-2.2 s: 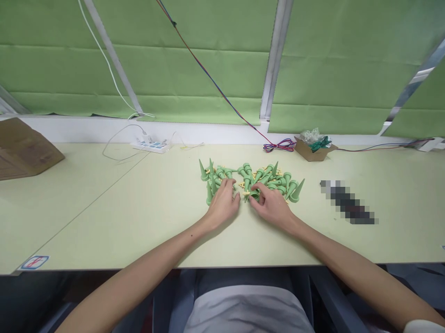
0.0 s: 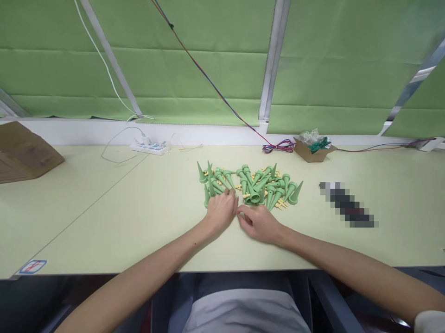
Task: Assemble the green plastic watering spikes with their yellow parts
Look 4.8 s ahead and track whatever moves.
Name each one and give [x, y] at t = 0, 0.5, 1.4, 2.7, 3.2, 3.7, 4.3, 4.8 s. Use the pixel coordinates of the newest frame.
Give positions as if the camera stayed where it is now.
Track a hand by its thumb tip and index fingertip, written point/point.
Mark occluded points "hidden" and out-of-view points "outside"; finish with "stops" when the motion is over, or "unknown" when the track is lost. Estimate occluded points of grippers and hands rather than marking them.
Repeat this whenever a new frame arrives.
small yellow plastic valve: hidden hidden hidden [243, 192] [245, 197] [252, 193] [248, 195] [244, 197]
left hand: [236, 198]/[233, 199] [228, 204]/[231, 206] [232, 192]/[235, 194] [238, 194]/[241, 196] [239, 194]/[242, 200] [242, 195]/[242, 193] [241, 188]/[233, 199] [240, 184]/[233, 196]
right hand: [242, 218]/[237, 218] [240, 220]/[237, 222] [244, 208]/[239, 198] [243, 203]/[239, 191] [249, 202]/[245, 198] [255, 195]/[253, 196] [252, 197]/[249, 198] [248, 201]/[245, 202]

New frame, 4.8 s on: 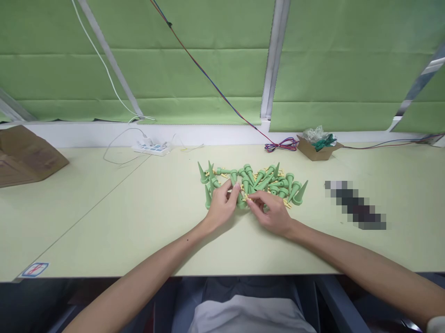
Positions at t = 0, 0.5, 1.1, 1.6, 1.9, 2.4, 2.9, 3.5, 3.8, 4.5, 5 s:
green plastic watering spike: [241, 198] [242, 200] [244, 198] [245, 196] [245, 193] [248, 198] [254, 200] [248, 196] [248, 198] [250, 193] [246, 194]
small yellow plastic valve: [246, 197] [246, 198] [248, 197] [249, 195] [250, 195] [254, 191] [257, 192] [255, 194] [256, 194] [258, 191] [253, 194]
left hand: [242, 184]/[235, 196] [244, 187]/[235, 199] [244, 190]/[237, 201] [240, 194]/[251, 194] [236, 188]/[244, 192] [245, 187]/[240, 209] [252, 195]/[243, 206] [247, 201]/[251, 199] [243, 201]/[252, 201] [245, 190]/[241, 192] [246, 184]/[246, 204]
right hand: [250, 202]/[248, 203] [251, 202]/[247, 203] [250, 201]/[249, 204] [251, 198]/[252, 205] [254, 196]/[254, 202] [261, 193]/[255, 198] [262, 190]/[259, 196] [259, 196]/[256, 202] [260, 196]/[256, 204] [262, 192]/[257, 197] [259, 195]/[253, 198]

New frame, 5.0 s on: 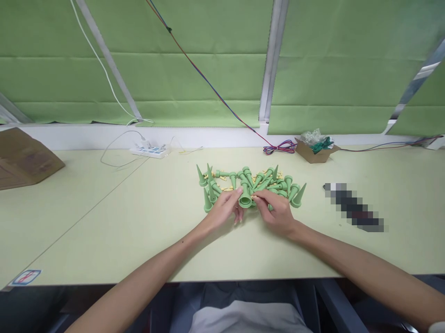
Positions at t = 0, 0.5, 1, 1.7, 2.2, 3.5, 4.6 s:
left hand: [245, 187]/[245, 208] [249, 198]/[242, 207] [248, 202]/[248, 204] [246, 199]/[253, 192] [246, 196]/[244, 197] [253, 206]/[252, 201] [239, 205]/[253, 196]
right hand: [258, 198]/[252, 201] [259, 196]/[255, 201] [259, 196]/[257, 200] [259, 195]/[257, 202] [264, 192]/[261, 198] [260, 196]/[258, 203] [259, 198]/[258, 205]

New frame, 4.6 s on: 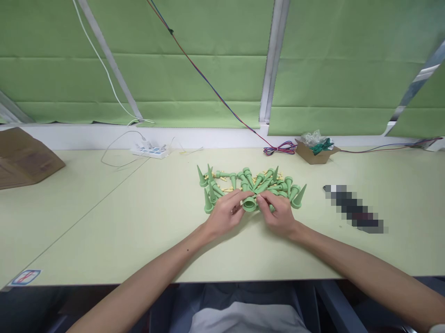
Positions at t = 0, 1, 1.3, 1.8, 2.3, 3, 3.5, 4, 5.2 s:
left hand: [239, 205]/[254, 196] [252, 199]/[245, 209] [253, 203]/[246, 205] [250, 204]/[253, 201] [249, 204]/[254, 199] [246, 202]/[255, 196] [245, 190]/[242, 205] [251, 198]/[242, 207] [247, 204]/[256, 192]
right hand: [259, 199]/[258, 206] [259, 197]/[255, 202] [258, 198]/[255, 202] [258, 198]/[257, 204] [257, 197]/[257, 202] [259, 195]/[265, 207] [260, 194]/[260, 203] [259, 198]/[259, 204] [263, 197]/[265, 212]

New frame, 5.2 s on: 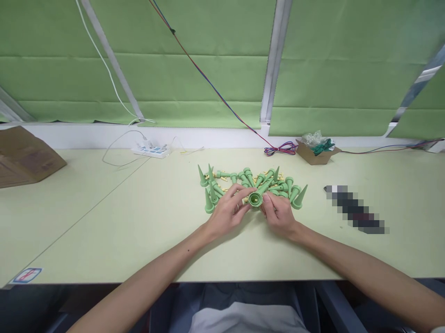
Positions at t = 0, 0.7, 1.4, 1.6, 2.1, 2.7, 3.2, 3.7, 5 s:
green plastic watering spike: [255, 199] [248, 198] [249, 199] [251, 198] [254, 196] [252, 199] [251, 201] [252, 201] [246, 201]
left hand: [248, 204]/[256, 193] [248, 189]/[245, 205] [252, 198]/[248, 203] [252, 202]/[251, 202] [251, 200]/[251, 193] [250, 194]/[246, 212] [253, 201]/[249, 205] [256, 206]/[249, 206] [243, 202]/[242, 198]
right hand: [264, 197]/[265, 213] [258, 198]/[259, 209] [257, 198]/[261, 210] [258, 198]/[262, 213] [261, 195]/[266, 209] [259, 196]/[260, 207] [259, 197]/[258, 204] [260, 196]/[262, 206] [256, 201]/[261, 213]

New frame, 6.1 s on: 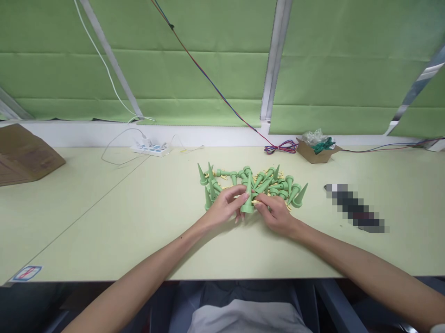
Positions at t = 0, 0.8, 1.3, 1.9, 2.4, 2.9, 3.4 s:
green plastic watering spike: [248, 199] [251, 197] [250, 197] [249, 200] [249, 203] [247, 205] [247, 210]
left hand: [251, 195]/[256, 194] [252, 200]/[253, 200] [251, 198]/[253, 199] [250, 193]/[247, 204] stops

